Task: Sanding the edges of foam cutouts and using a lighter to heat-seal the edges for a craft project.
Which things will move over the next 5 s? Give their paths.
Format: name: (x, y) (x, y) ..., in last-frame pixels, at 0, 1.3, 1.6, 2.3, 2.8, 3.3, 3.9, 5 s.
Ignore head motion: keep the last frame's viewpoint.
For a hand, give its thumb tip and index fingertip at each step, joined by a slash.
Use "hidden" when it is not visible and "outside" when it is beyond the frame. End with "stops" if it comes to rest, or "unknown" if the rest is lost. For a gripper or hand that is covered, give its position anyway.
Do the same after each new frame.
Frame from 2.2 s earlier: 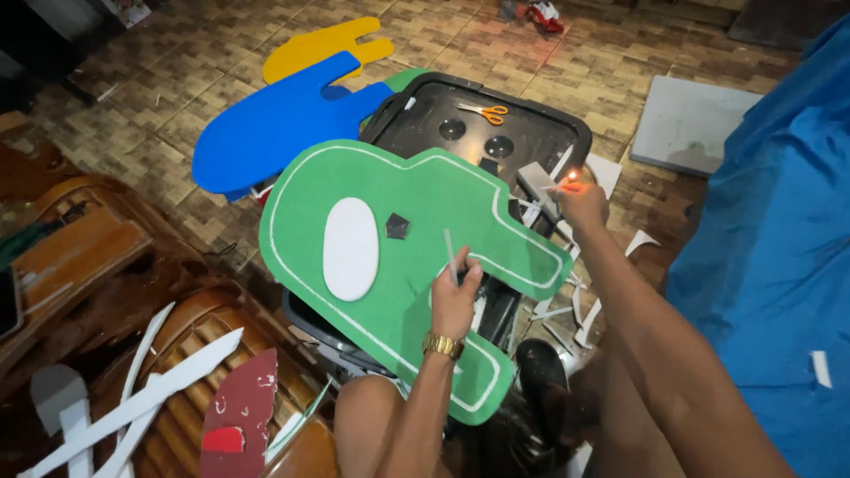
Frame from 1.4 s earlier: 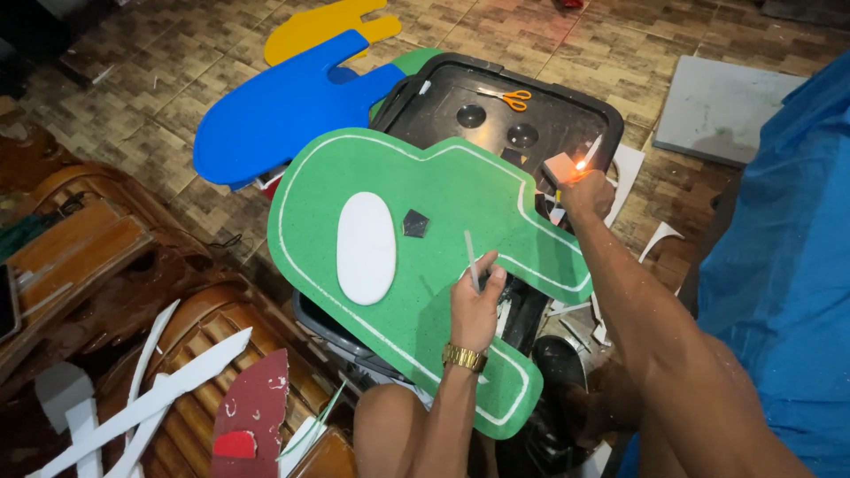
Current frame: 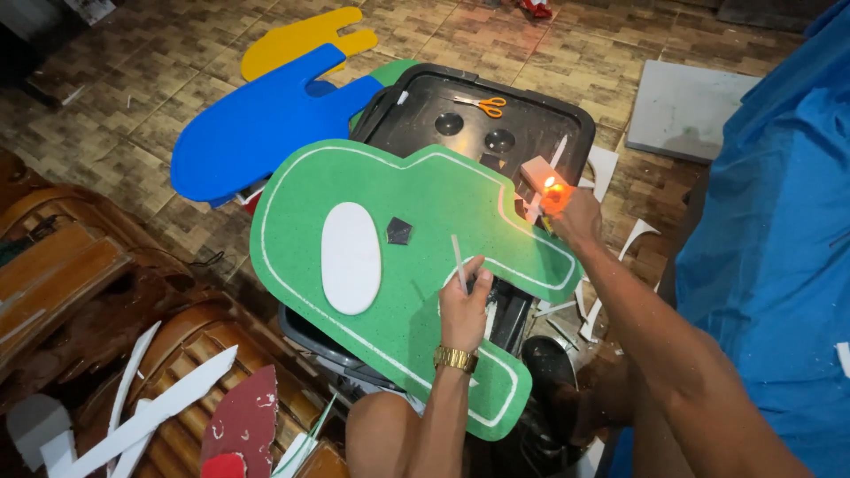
white oval foam piece: (351, 258) (351, 258) (351, 258) (351, 258) (351, 258) (343, 241) (479, 285) (317, 251)
translucent glue stick: (460, 264) (508, 183) (513, 178) (445, 262) (486, 257) (574, 234) (554, 223) (488, 278)
yellow matchbox: (547, 223) (542, 226) (546, 232) (489, 291) (477, 307) stops
left hand: (488, 273)/(482, 260) (515, 208)/(517, 200) (519, 205)/(521, 196) (449, 278)/(449, 272) (437, 264)/(410, 255) (367, 275)/(316, 250) (452, 333)/(400, 290) (297, 301)/(288, 303)
right hand: (551, 202)/(560, 210) (543, 207)/(560, 203) (548, 204)/(567, 197) (489, 290)/(487, 276) (513, 302)/(500, 280) (552, 257)/(554, 243) (530, 247)/(529, 232) (510, 289)/(504, 272)

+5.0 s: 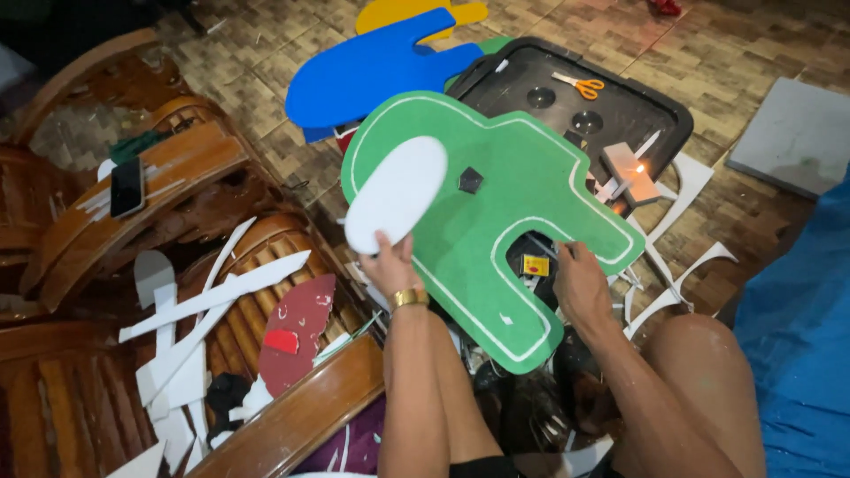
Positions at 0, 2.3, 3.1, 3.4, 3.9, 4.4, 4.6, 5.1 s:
white oval foam piece: (396, 194) (464, 220) (559, 278) (581, 275) (578, 274) (563, 274) (561, 257) (581, 267)
blue utility knife: hidden hidden (668, 330) (704, 344) (667, 326) (645, 325) stops
left hand: (371, 232)/(363, 235) (403, 237)/(399, 230) (517, 272)/(509, 259) (537, 255)/(531, 239) (531, 254)/(528, 235) (513, 260)/(511, 246) (509, 258)/(504, 246) (529, 267)/(519, 260)

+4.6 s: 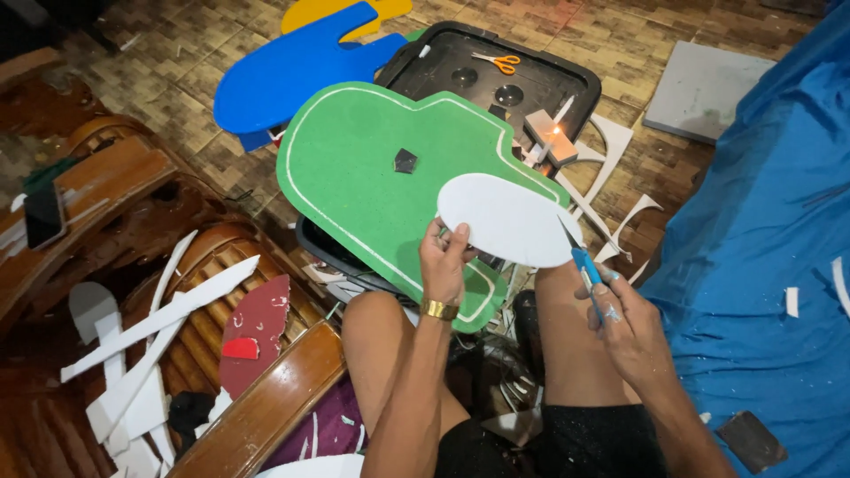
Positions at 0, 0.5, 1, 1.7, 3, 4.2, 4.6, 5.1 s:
white oval foam piece: (510, 220) (529, 227) (514, 241) (512, 232) stops
blue utility knife: (587, 270) (589, 269) (562, 258) (498, 251) (481, 252) stops
left hand: (462, 227)/(456, 218) (482, 233)/(472, 229) (473, 228)/(462, 211) (465, 226)/(459, 207) (462, 224)/(457, 205) stops
right hand: (600, 286)/(584, 274) (601, 283)/(591, 262) (563, 275)/(564, 244) (503, 271)/(511, 238) (478, 274)/(491, 240) (475, 276)/(487, 244) stops

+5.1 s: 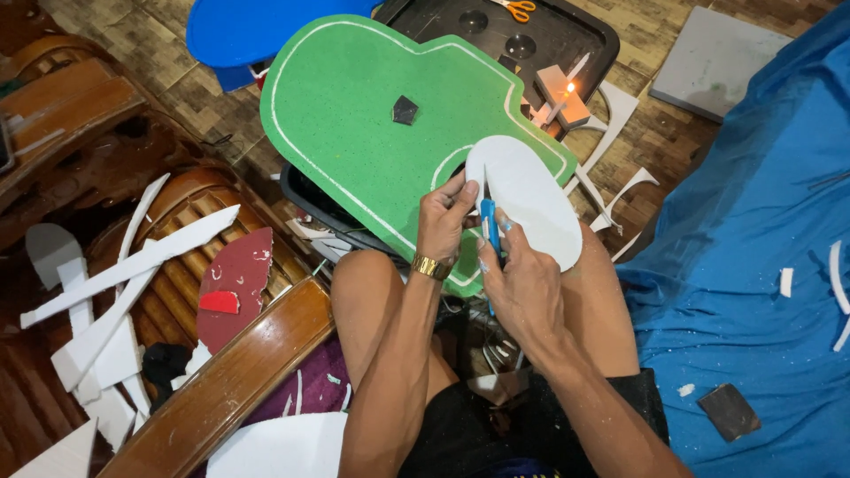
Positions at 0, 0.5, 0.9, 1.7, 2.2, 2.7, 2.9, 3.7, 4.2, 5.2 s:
blue utility knife: (490, 224) (493, 230) (498, 237) (513, 234) (513, 234) (519, 243) (518, 232) (510, 228) stops
left hand: (470, 186)/(468, 169) (468, 187)/(466, 170) (468, 187)/(467, 171) (471, 193)/(475, 181) stops
right hand: (484, 246)/(498, 213) (488, 250)/(499, 216) (496, 256)/(501, 221) (516, 252)/(513, 226) (517, 251)/(517, 227) (523, 256)/(520, 227) (518, 253)/(520, 224) (507, 242)/(511, 210) stops

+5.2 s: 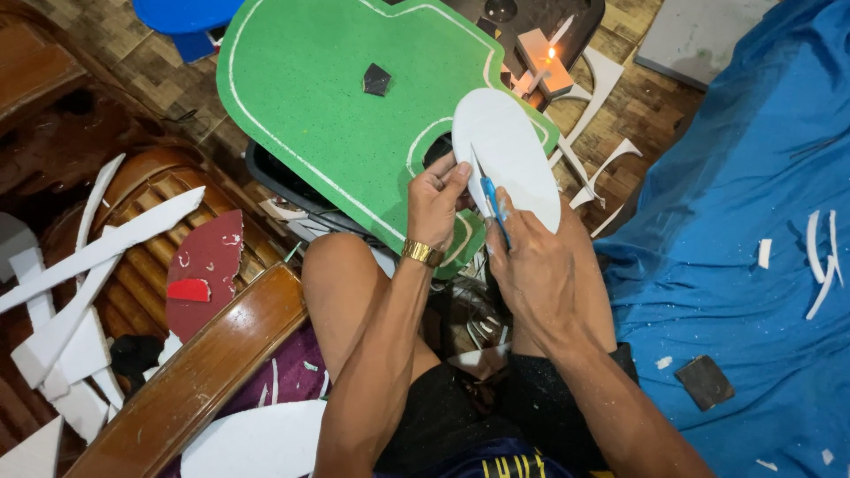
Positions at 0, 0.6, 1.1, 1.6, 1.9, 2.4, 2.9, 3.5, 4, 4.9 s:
white oval foam piece: (505, 161) (505, 161) (507, 162) (507, 163) (508, 164) (512, 153) (513, 159) (516, 157) (519, 151) (525, 156)
blue utility knife: (494, 204) (493, 202) (496, 208) (502, 217) (508, 223) (508, 217) (511, 224) (519, 232) (518, 229) (532, 260)
left hand: (462, 167)/(459, 152) (462, 167)/(459, 152) (463, 167)/(459, 151) (462, 167)/(460, 152) (463, 163)/(463, 150) (476, 172)/(475, 161) (478, 174)/(477, 163) (480, 174)/(477, 162) (486, 184)/(485, 171) (490, 183)/(489, 172)
right hand: (495, 224)/(495, 188) (497, 225)/(497, 190) (505, 236)/(504, 201) (512, 248)/(512, 213) (515, 256)/(516, 217) (510, 248)/(516, 208) (514, 254)/(519, 217) (522, 266)/(529, 226) (521, 260)/(527, 223) (539, 296)/(539, 250)

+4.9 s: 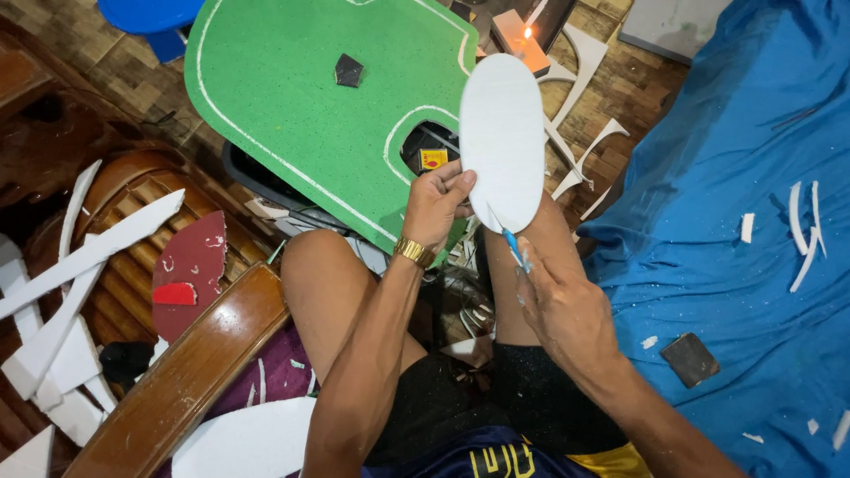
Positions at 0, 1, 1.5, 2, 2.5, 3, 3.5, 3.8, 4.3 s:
white oval foam piece: (502, 143) (527, 152) (530, 155) (535, 158) (505, 152) (543, 191) stops
blue utility knife: (513, 247) (489, 251) (493, 251) (500, 258) (484, 255) (482, 272) (478, 277) (471, 279) (469, 281)
left hand: (468, 172)/(467, 161) (473, 191)/(472, 172) (474, 192)/(474, 175) (474, 189)/(475, 172) (454, 183)/(456, 156) (462, 190)/(470, 166) (468, 196)/(479, 172) stops
right hand: (521, 283)/(519, 237) (486, 276)/(495, 236) (493, 282)/(499, 240) (503, 295)/(508, 251) (481, 262)/(494, 216) (478, 271)/(498, 230) (471, 274)/(496, 232) (467, 278)/(493, 236) (462, 283)/(491, 239)

